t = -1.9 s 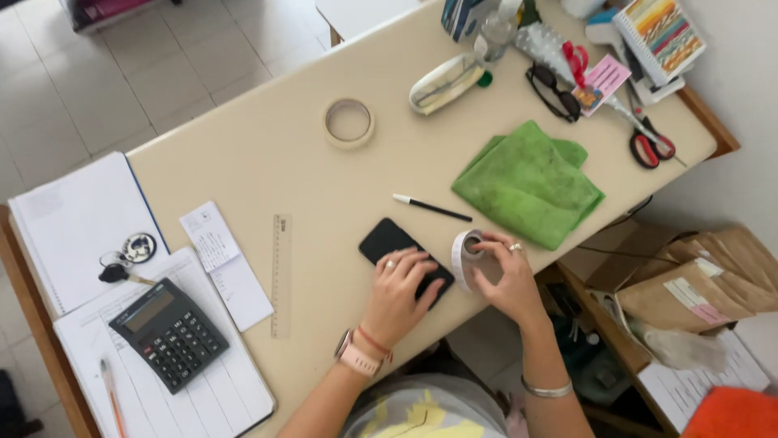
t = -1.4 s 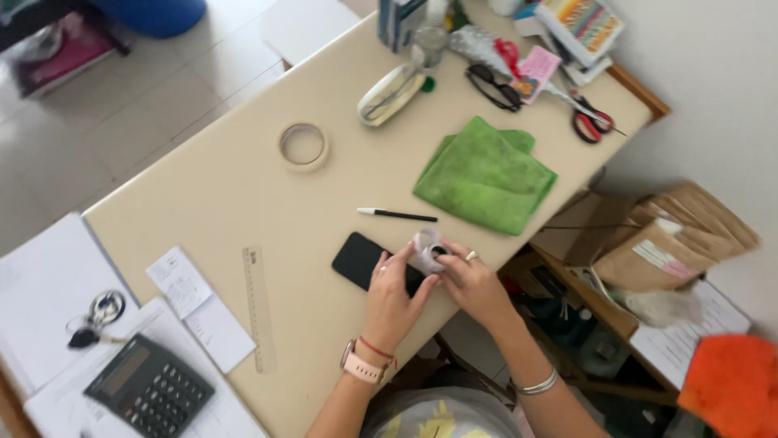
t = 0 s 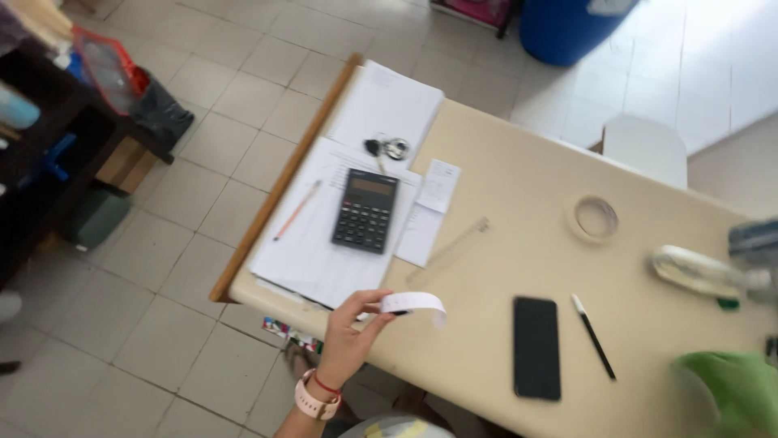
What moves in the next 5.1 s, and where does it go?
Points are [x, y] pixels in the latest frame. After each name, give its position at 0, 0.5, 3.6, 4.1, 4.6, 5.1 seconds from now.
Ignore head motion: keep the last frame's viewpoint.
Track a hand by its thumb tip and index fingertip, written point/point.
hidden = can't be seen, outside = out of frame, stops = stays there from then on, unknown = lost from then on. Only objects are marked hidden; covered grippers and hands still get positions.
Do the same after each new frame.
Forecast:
roll of white price labels: [404, 303] [112, 261] outside outside outside outside
green cleaning cloth: [494, 360] [263, 314] outside outside outside outside
left hand: [391, 312]/[391, 291] [96, 260]/[117, 243] unknown

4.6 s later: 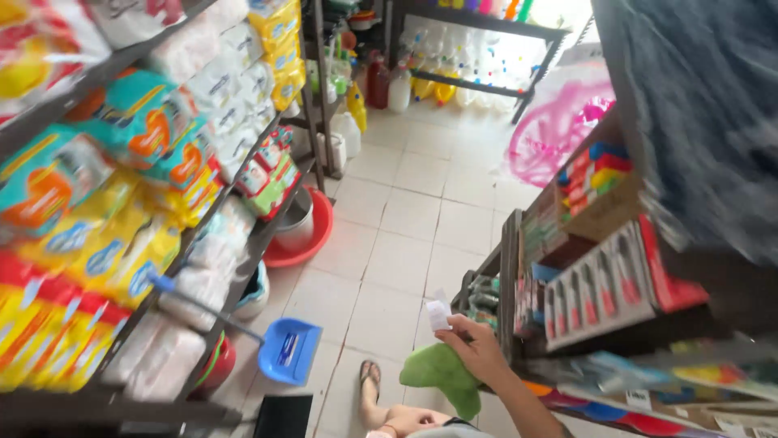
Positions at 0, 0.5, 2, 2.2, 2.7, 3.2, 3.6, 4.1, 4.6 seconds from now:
roll of white price labels: [439, 316] [450, 231] [480, 178] [480, 174] [482, 154] [509, 155] [510, 170] [511, 181] [499, 173]
green cleaning cloth: [440, 375] [428, 262] [425, 221] [416, 232] [440, 182] [423, 171] [367, 169] [375, 158] [375, 141]
left hand: [432, 419]/[440, 428] [419, 351]/[415, 350] [482, 160]/[491, 170] [482, 156]/[485, 171] [483, 162]/[480, 170] [498, 162]/[486, 159] [510, 171]/[498, 192] [500, 183]/[487, 191] [485, 178]/[484, 180]
right hand: [440, 333]/[438, 333] [438, 242]/[447, 241] [454, 218]/[461, 220] [444, 225]/[452, 227] [455, 174]/[461, 165] [414, 153]/[417, 163] [401, 142]/[392, 150] [477, 201]/[496, 201] [478, 193]/[485, 190]

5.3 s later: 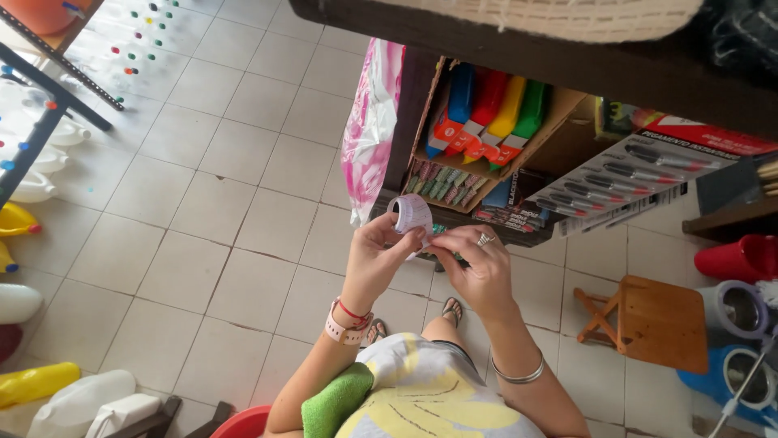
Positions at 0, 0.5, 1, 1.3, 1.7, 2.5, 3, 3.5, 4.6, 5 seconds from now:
roll of white price labels: [411, 214] [400, 209] [380, 211] [379, 213] [389, 210] [407, 220] [370, 210] [375, 212] [401, 211] [399, 211]
left hand: [430, 228]/[425, 226] [415, 221]/[413, 220] [393, 223]/[392, 220] [392, 227]/[390, 225] [403, 223]/[402, 218] [422, 228]/[418, 227] [383, 219]/[383, 213] [386, 222]/[386, 212] [412, 226]/[411, 223] [405, 227]/[406, 224]
right hand: [429, 242]/[431, 240] [464, 254]/[465, 257] [527, 191]/[522, 187] [518, 191]/[520, 186] [503, 228]/[503, 221] [430, 252]/[430, 258] [510, 235]/[508, 233] [508, 218]/[520, 225] [433, 252]/[429, 246] [425, 255]/[423, 249]

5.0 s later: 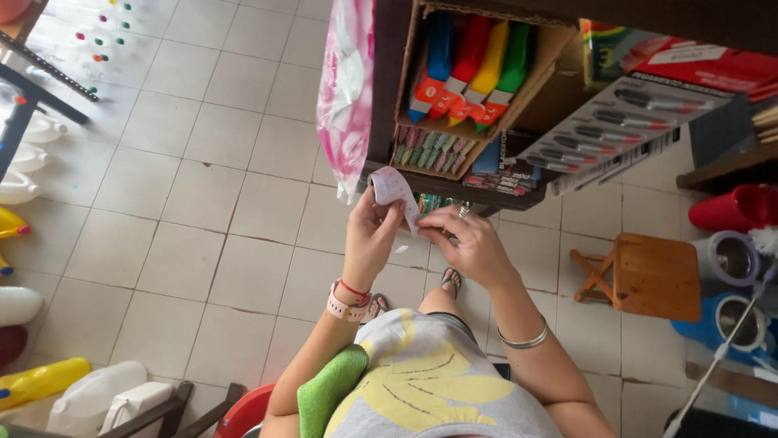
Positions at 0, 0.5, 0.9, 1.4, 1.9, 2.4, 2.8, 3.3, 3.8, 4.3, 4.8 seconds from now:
roll of white price labels: [389, 186] [402, 199] [396, 197] [397, 195] [396, 196] [401, 196] [400, 195] [403, 196] [395, 195] [368, 187] [372, 190]
left hand: [397, 201]/[398, 198] [408, 218]/[399, 217] [404, 212]/[395, 213] [403, 210]/[394, 212] [404, 215]/[393, 209] [409, 214]/[398, 207] [406, 212]/[398, 208] [409, 213]/[399, 208] [404, 208]/[395, 210] [377, 199]/[371, 192] [384, 199]/[374, 207]
right hand: [420, 229]/[417, 223] [410, 246]/[416, 239] [408, 246]/[413, 238] [411, 240]/[413, 235] [406, 244]/[409, 240] [413, 246]/[418, 240] [414, 248]/[416, 238] [418, 245]/[417, 242] [414, 240]/[413, 246] [476, 216]/[491, 225] [479, 197]/[487, 207]

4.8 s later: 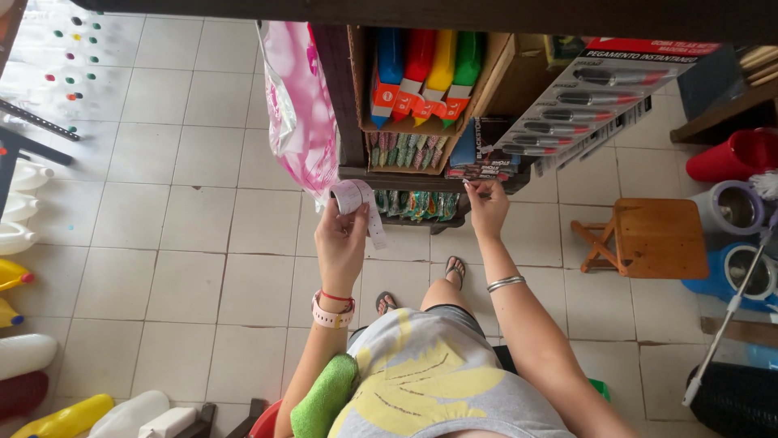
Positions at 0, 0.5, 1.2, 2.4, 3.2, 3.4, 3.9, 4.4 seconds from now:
roll of white price labels: [351, 196] [352, 197] [368, 194] [369, 192] [378, 189] [351, 187] [354, 189] [361, 190]
left hand: [365, 203]/[356, 213] [363, 207]/[356, 213] [378, 208]/[371, 205] [379, 206]/[372, 211] [389, 203]/[379, 209] [366, 197]/[358, 204] [366, 200]/[360, 204] [373, 200]/[367, 208]
right hand: [467, 184]/[476, 193] [465, 180]/[476, 185] [468, 187]/[468, 182] [425, 226]/[428, 214] [402, 242]/[404, 238] [443, 213]/[447, 213] [484, 174]/[487, 174] [472, 172]/[490, 176]

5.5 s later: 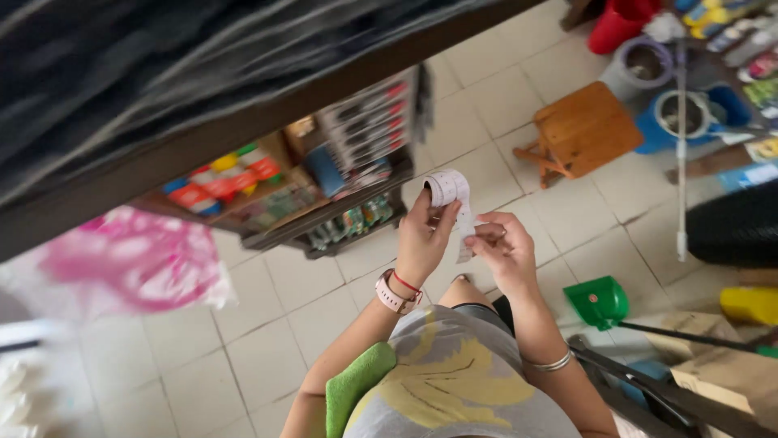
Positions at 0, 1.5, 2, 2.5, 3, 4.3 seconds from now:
roll of white price labels: [446, 190] [745, 234] [765, 234] [760, 226] outside outside
green cleaning cloth: [356, 383] [616, 114] [676, 78] [669, 69] [678, 92] outside
left hand: [455, 206]/[443, 205] [718, 243]/[704, 241] [758, 244]/[737, 240] [751, 230]/[731, 229] [768, 235]/[748, 229] outside
right hand: [469, 240]/[478, 218] [744, 246]/[756, 244] [735, 231]/[755, 238] [726, 221]/[742, 224] outside outside

